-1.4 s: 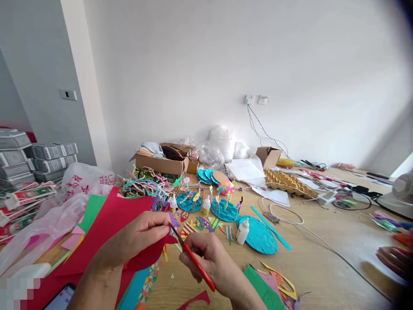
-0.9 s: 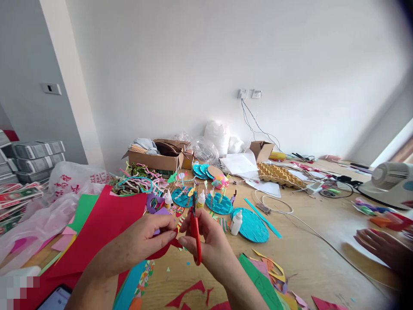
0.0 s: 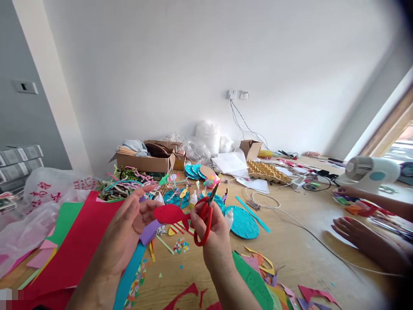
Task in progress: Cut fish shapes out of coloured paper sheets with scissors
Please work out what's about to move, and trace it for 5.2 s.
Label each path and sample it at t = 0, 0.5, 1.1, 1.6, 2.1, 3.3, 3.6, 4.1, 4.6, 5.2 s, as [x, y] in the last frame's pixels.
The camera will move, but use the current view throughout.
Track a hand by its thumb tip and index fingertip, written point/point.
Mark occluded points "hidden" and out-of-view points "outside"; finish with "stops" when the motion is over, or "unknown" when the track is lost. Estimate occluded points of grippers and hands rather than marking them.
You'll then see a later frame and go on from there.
red-handled scissors: [206, 215] [199, 219] [197, 221] [195, 223] [181, 244] [176, 246] stops
red paper fish cutout: [170, 214] [165, 212] [165, 214] [168, 208] [139, 199] stops
left hand: [141, 197]/[155, 189] [179, 215]/[175, 226] [177, 216]/[172, 227] [179, 218]/[176, 225] [159, 207]/[159, 216] [160, 210]/[161, 217] [159, 208]/[160, 216] [160, 210]/[160, 218] stops
right hand: [190, 212]/[196, 214] [181, 217]/[190, 217] [178, 220]/[188, 218] [176, 223]/[186, 219] [166, 239]/[177, 248] [157, 244]/[174, 255] [159, 244]/[175, 255] [162, 246]/[176, 256] stops

